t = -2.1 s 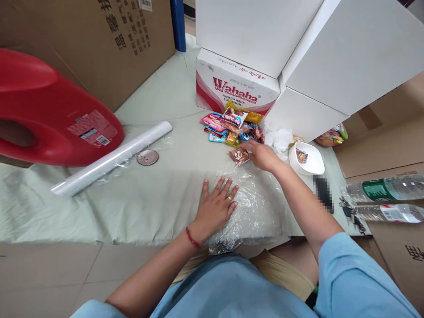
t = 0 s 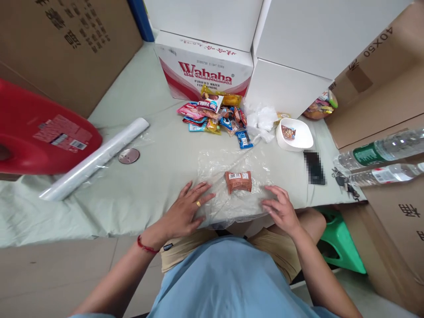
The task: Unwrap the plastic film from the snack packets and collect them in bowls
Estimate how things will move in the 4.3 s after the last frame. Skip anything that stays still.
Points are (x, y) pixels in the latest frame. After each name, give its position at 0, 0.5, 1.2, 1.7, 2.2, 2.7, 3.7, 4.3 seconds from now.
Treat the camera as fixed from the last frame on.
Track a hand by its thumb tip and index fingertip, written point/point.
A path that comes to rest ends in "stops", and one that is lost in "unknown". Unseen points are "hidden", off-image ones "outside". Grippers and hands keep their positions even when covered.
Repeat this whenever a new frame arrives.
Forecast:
clear plastic film sheet: (235, 187) (236, 183) (231, 175) (225, 171) (233, 171) (235, 172) (235, 179) (244, 181)
left hand: (202, 216)/(214, 196) (199, 203)/(220, 190) (205, 175)/(204, 185) (191, 169)/(187, 165) (229, 188)/(239, 177) (231, 188)/(239, 179) (222, 174)/(217, 171) (232, 196)/(242, 179)
right hand: (266, 207)/(260, 203) (258, 172)/(257, 173) (257, 171)/(258, 172) (236, 183)/(230, 175) (245, 166)/(240, 164) (242, 160)/(244, 158) (234, 190)/(223, 182) (259, 186)/(261, 182)

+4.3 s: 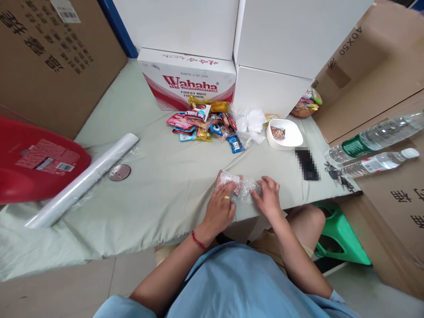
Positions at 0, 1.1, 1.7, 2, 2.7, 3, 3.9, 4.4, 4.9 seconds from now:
brown snack packet: (229, 184) (226, 179) (229, 200) (291, 143) (280, 136) (280, 136) stops
clear plastic film sheet: (238, 185) (226, 179) (229, 200) (291, 143) (281, 136) hidden hidden hidden hidden
clear plastic film sheet: hidden hidden hidden hidden (254, 121) (255, 123) (239, 168) (233, 171) (214, 153)
left hand: (228, 201)/(237, 184) (200, 208)/(209, 208) (230, 199)/(227, 196) (193, 198)/(193, 194) (171, 212)/(174, 207) (172, 213)/(175, 208) (224, 169)/(225, 172) (219, 177)/(216, 177) (201, 165)/(200, 165)
right hand: (255, 189)/(256, 184) (229, 186)/(224, 178) (235, 200)/(234, 195) (295, 142)/(295, 142) (287, 134)/(288, 133) (259, 126)/(260, 125) (240, 169)/(242, 169) (242, 168)/(241, 169) (246, 160)/(246, 157)

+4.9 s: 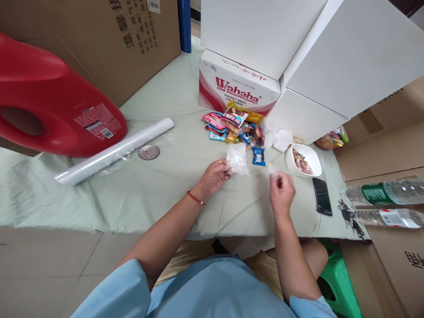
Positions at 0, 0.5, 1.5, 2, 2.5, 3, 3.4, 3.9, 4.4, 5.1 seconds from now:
clear plastic film sheet: (237, 159) (243, 171) (242, 179) (243, 174) (240, 180) (243, 185) (235, 180) (236, 183) (234, 181) (225, 203)
left hand: (230, 168)/(226, 168) (242, 179)/(236, 178) (250, 189)/(246, 183) (216, 155)/(211, 160) (216, 160)/(206, 155) (233, 178)/(236, 180) (246, 218)/(247, 205) (245, 211)/(247, 215) (250, 214)/(245, 206) (186, 218)/(185, 206)
right hand: (270, 175)/(269, 172) (246, 180)/(246, 177) (250, 180)/(251, 177) (264, 193)/(266, 192) (276, 192)/(275, 195) (266, 198)/(267, 201) (251, 213)/(250, 217) (267, 210)/(264, 211) (252, 210)/(250, 210) (266, 221)/(263, 204)

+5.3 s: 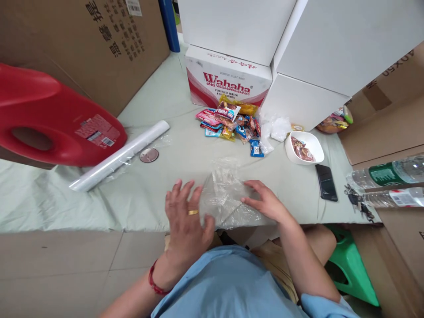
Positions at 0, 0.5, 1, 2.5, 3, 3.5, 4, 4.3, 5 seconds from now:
clear plastic film sheet: (227, 194) (226, 193) (235, 185) (231, 193) (240, 182) (237, 193) stops
white and maroon snack packet: (228, 111) (228, 111) (228, 111) (228, 111) (228, 111) (227, 113) (240, 117) (249, 183) (256, 180)
left hand: (208, 210)/(206, 187) (203, 176)/(204, 183) (210, 191)/(219, 193) (214, 178)/(218, 170) (221, 167)/(220, 152) (226, 183)/(226, 168) (227, 184)/(227, 168) (232, 189)/(236, 175) (223, 186)/(222, 169)
right hand: (243, 198)/(243, 185) (254, 179)/(253, 181) (256, 178)/(255, 179) (210, 214)/(204, 201) (210, 221)/(201, 210) (233, 129)/(230, 123) (239, 116)/(238, 114) (245, 168)/(246, 178) (256, 187)/(251, 174)

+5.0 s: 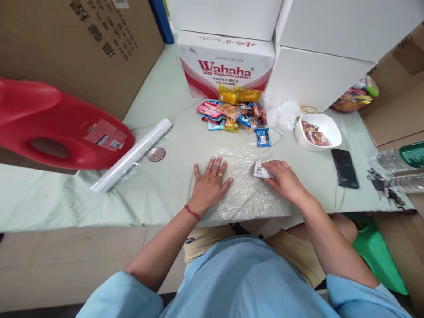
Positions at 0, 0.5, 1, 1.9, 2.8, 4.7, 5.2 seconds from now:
clear plastic film sheet: (244, 185) (244, 185) (247, 185) (238, 169) (238, 166) (230, 170) (251, 177)
white and maroon snack packet: (264, 170) (245, 177) (247, 177) (247, 175) (246, 175) (239, 173) (243, 173)
left hand: (230, 180)/(228, 162) (226, 180)/(228, 164) (217, 212)/(225, 190) (208, 178)/(209, 172) (209, 177)/(211, 173) (233, 162)/(227, 154) (246, 187)/(251, 175)
right hand: (265, 178)/(258, 165) (250, 185)/(241, 170) (278, 203)/(269, 197) (258, 183)/(256, 166) (252, 166)/(253, 169) (248, 180)/(234, 172) (265, 180)/(266, 172)

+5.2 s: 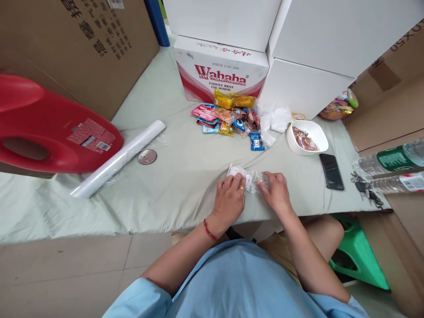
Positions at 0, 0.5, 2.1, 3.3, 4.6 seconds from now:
clear plastic film sheet: (246, 179) (234, 173) (303, 136) hidden hidden
white and maroon snack packet: (238, 176) (234, 173) (303, 136) (309, 134) (309, 134)
clear plastic film sheet: (268, 137) (268, 137) (268, 137) (248, 173) (249, 166)
left hand: (241, 190)/(246, 178) (240, 190)/(244, 181) (190, 196)/(190, 191) (253, 174)/(246, 174) (238, 158)/(237, 162)
right hand: (259, 183)/(261, 176) (241, 170)/(239, 172) (302, 128)/(301, 129) (246, 173)/(248, 173) (259, 170)/(260, 168)

